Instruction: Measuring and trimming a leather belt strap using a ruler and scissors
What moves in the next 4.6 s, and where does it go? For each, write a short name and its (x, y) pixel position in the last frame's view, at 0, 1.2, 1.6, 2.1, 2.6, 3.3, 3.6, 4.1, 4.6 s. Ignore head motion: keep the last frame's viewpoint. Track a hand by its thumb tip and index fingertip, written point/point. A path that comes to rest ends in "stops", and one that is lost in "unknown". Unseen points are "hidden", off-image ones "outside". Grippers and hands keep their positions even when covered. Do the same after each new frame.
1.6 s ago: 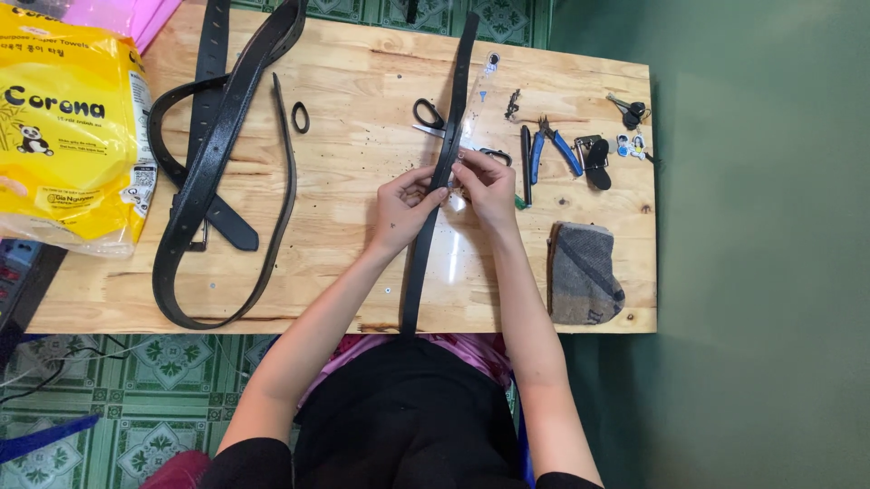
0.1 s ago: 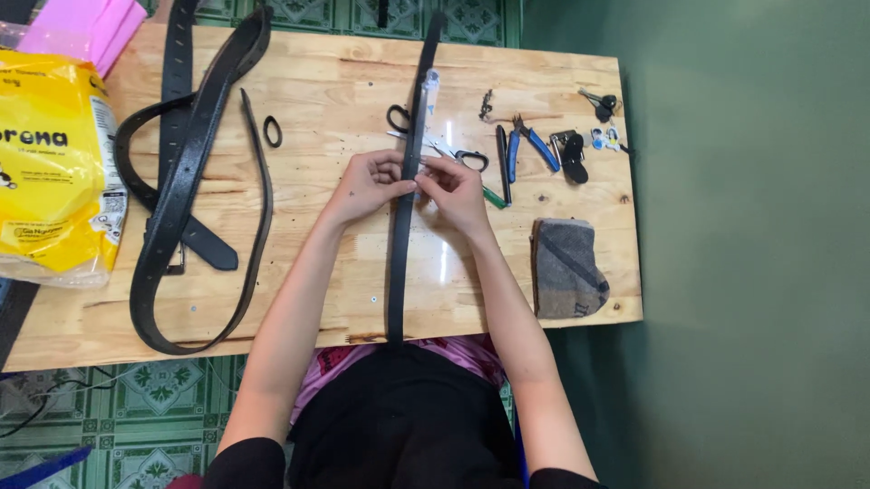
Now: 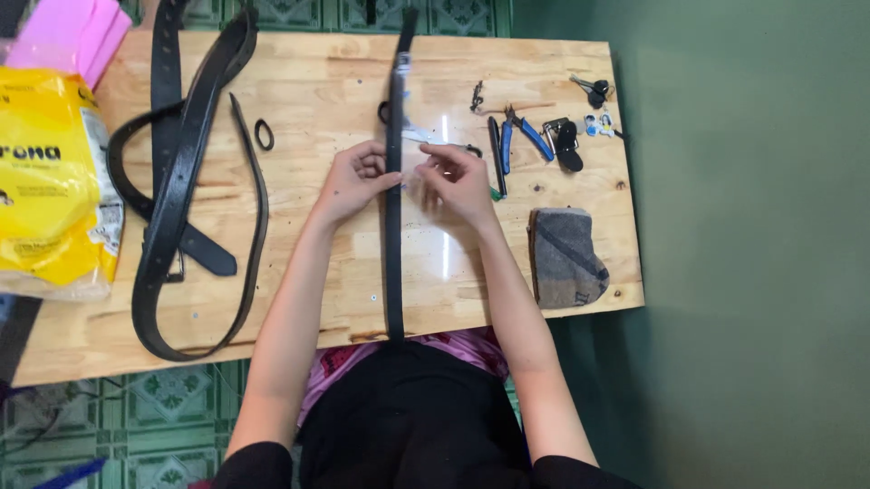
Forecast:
black leather belt strap without buckle: (393, 183) (371, 180) (373, 178) (372, 181) (372, 179) (372, 172) stops
clear plastic ruler: (404, 120) (367, 109) (372, 111) stops
black pen: (498, 156) (498, 156) (498, 156) (489, 148) (535, 159) (551, 168) (524, 176) (400, 222) (391, 220)
black pen cap: (492, 129) (492, 129) (492, 129) (479, 137) (529, 149) (518, 147) stops
left hand: (403, 177)/(395, 155) (375, 157)/(364, 138) (376, 160)/(366, 140) (376, 162)/(361, 140) (376, 162)/(365, 139) (377, 157)/(368, 134) (377, 158)/(366, 137) stops
right hand: (418, 168)/(421, 146) (515, 138)/(525, 121) (524, 155)/(524, 149) (487, 154)/(497, 149) (542, 169)/(542, 168) (515, 174)/(552, 170) (513, 164)/(507, 163) (373, 214)/(377, 213) (378, 207)/(377, 201)

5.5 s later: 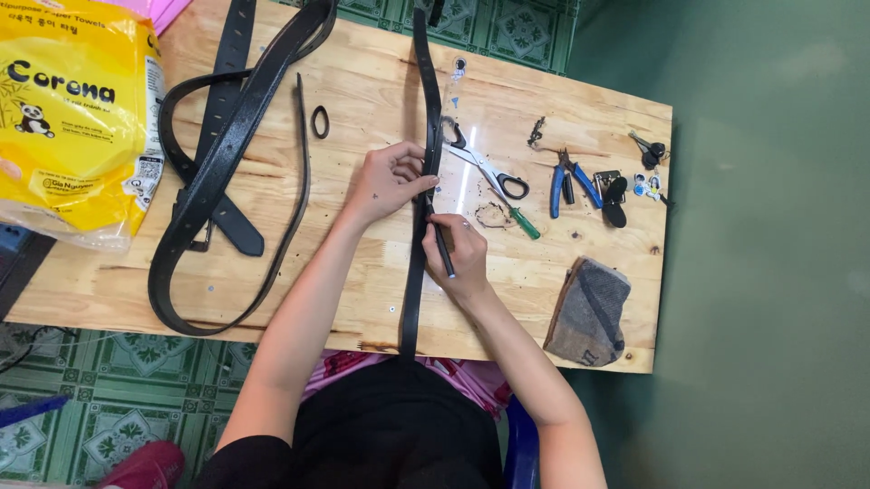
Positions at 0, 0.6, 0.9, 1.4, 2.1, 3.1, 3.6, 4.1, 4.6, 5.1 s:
black pen: (440, 242) (437, 242) (438, 248) (438, 246) (438, 243) (463, 258) (415, 272) (475, 258) (456, 247) (448, 248)
right hand: (432, 226)/(432, 223) (429, 227)/(431, 225) (430, 226)/(431, 226) (426, 226)/(426, 223) (426, 226)/(423, 219) (453, 231)/(446, 221) (383, 253)/(364, 222) (453, 216)/(455, 200) (447, 236)/(452, 230) (439, 237)/(439, 233)

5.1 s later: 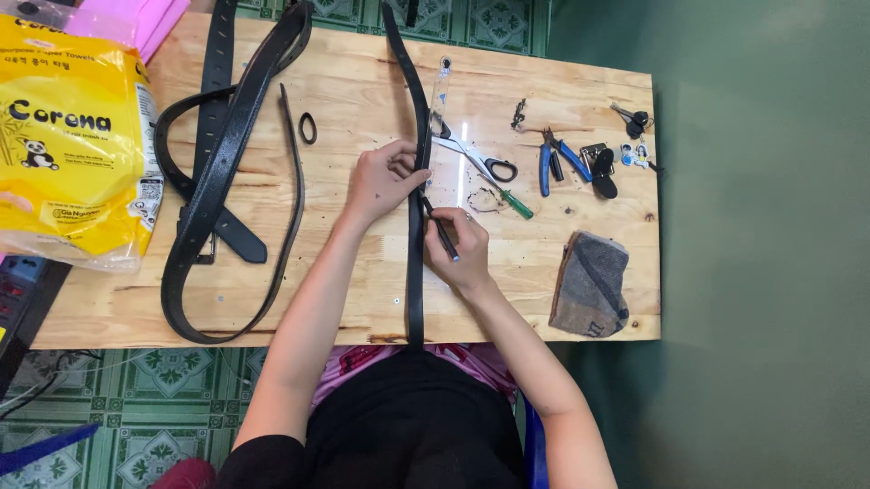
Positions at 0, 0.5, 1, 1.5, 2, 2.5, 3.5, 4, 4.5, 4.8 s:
black leather belt strap without buckle: (419, 181) (419, 182) (418, 187) (419, 193) (421, 193) (417, 193) (409, 181) (401, 180) (400, 172) (402, 172)
clear plastic ruler: (436, 120) (436, 122) (436, 121) (441, 123) (440, 131) (437, 129) (427, 137) stops
black pen: (442, 232) (440, 232) (439, 232) (440, 229) (440, 232) (457, 240) (584, 169) (572, 171) (551, 182) (524, 187)
black pen cap: (556, 167) (556, 167) (556, 167) (556, 167) (556, 167) (556, 167) (558, 167) (557, 176) (521, 187) (480, 183)
left hand: (423, 175)/(421, 152) (423, 178)/(421, 153) (427, 177)/(420, 152) (425, 179)/(421, 156) (424, 185)/(422, 160) (427, 180)/(422, 155) (420, 179)/(426, 144) (412, 154)/(412, 152) (398, 157)/(411, 126) (465, 193)/(469, 182)
right hand: (432, 222)/(432, 219) (432, 222)/(431, 221) (431, 222)/(432, 217) (432, 219)/(432, 216) (431, 222)/(430, 221) (449, 228)/(451, 223) (567, 164)/(570, 163) (556, 176)/(559, 160) (534, 177)/(536, 167) (486, 196)/(498, 175)

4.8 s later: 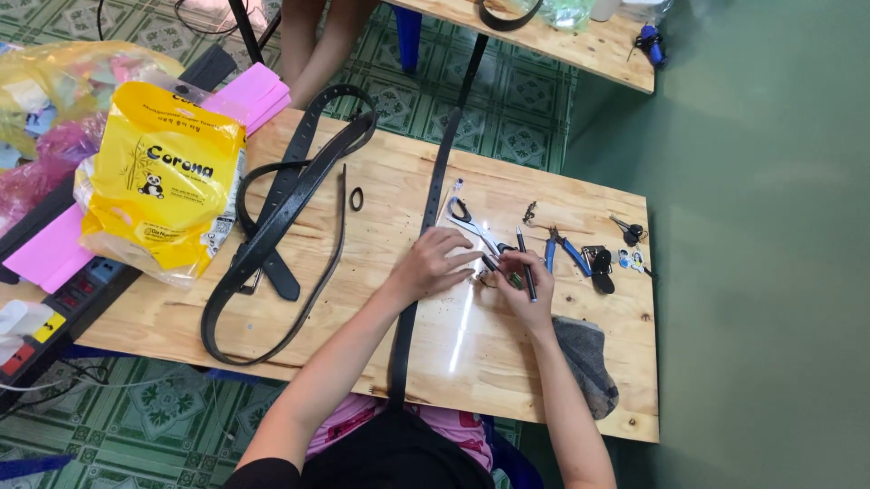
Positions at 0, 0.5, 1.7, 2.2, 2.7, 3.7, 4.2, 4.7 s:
black pen: (526, 268) (518, 273) (522, 269) (515, 270) (515, 278) (492, 271) (489, 264) (595, 220)
black pen cap: (489, 264) (483, 275) (472, 258) (476, 263) (482, 268) (470, 268) (464, 263) (594, 199)
left hand: (475, 266)/(479, 257) (478, 273)/(478, 273) (473, 258)/(476, 253) (477, 263)/(479, 257) (478, 267)/(478, 264) (484, 271)/(489, 265) (477, 263)/(481, 262) (441, 244)/(438, 215)
right hand: (493, 271)/(505, 255) (482, 280)/(496, 261) (505, 266)/(494, 260) (497, 270)/(489, 261) (496, 272)/(505, 252) (484, 275)/(489, 273) (498, 270)/(497, 261) (596, 257)/(590, 254)

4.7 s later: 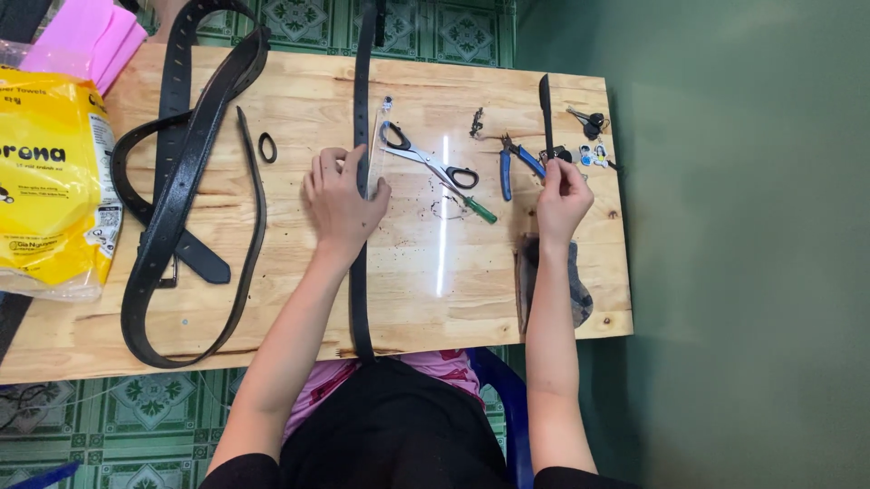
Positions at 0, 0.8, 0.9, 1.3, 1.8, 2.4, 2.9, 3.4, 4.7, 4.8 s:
black leather belt strap without buckle: (360, 170) (360, 170) (360, 170) (360, 184) (362, 189) (354, 198) (352, 202) (371, 199) stops
black pen: (548, 120) (514, 158) stops
black pen cap: (545, 92) (498, 137) stops
green-handled screwdriver: hidden (468, 203) (468, 201) (470, 202) (458, 212) (464, 232) stops
left hand: (377, 183)/(363, 150) (352, 168)/(348, 168) (373, 204)/(351, 172) (367, 218)/(354, 193) (378, 235)/(370, 202) (363, 161)/(354, 149) (358, 163)/(351, 150) (371, 168)/(373, 152) stops
right hand: (554, 163)/(548, 161) (475, 188)/(479, 189) (458, 200)/(468, 192) (462, 200)/(468, 199) (448, 213)/(458, 208) (435, 169)/(443, 162) (449, 179)/(450, 168) (452, 173)/(450, 164) (443, 182)/(442, 171) (439, 184)/(437, 172)

